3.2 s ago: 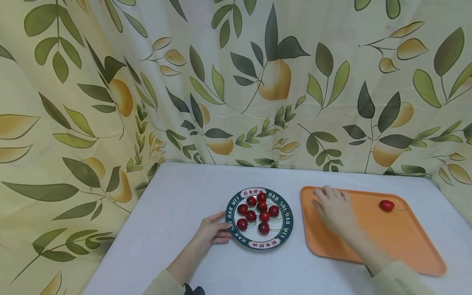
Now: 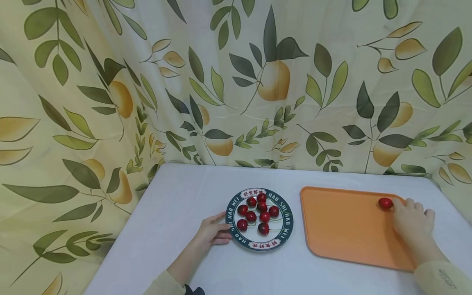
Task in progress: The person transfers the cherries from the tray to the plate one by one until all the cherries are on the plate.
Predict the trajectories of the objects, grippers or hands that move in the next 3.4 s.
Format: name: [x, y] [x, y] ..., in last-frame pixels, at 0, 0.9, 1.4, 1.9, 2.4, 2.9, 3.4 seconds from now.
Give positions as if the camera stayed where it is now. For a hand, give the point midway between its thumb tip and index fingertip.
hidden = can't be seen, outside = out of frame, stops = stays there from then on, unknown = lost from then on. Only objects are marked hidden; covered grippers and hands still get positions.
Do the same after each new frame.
red cherry: [385, 203] [346, 186] [316, 191] [286, 200] [265, 214] [254, 224] hidden
right hand: [402, 208] [364, 192] [334, 198] [303, 206] [281, 217] [272, 230] unknown

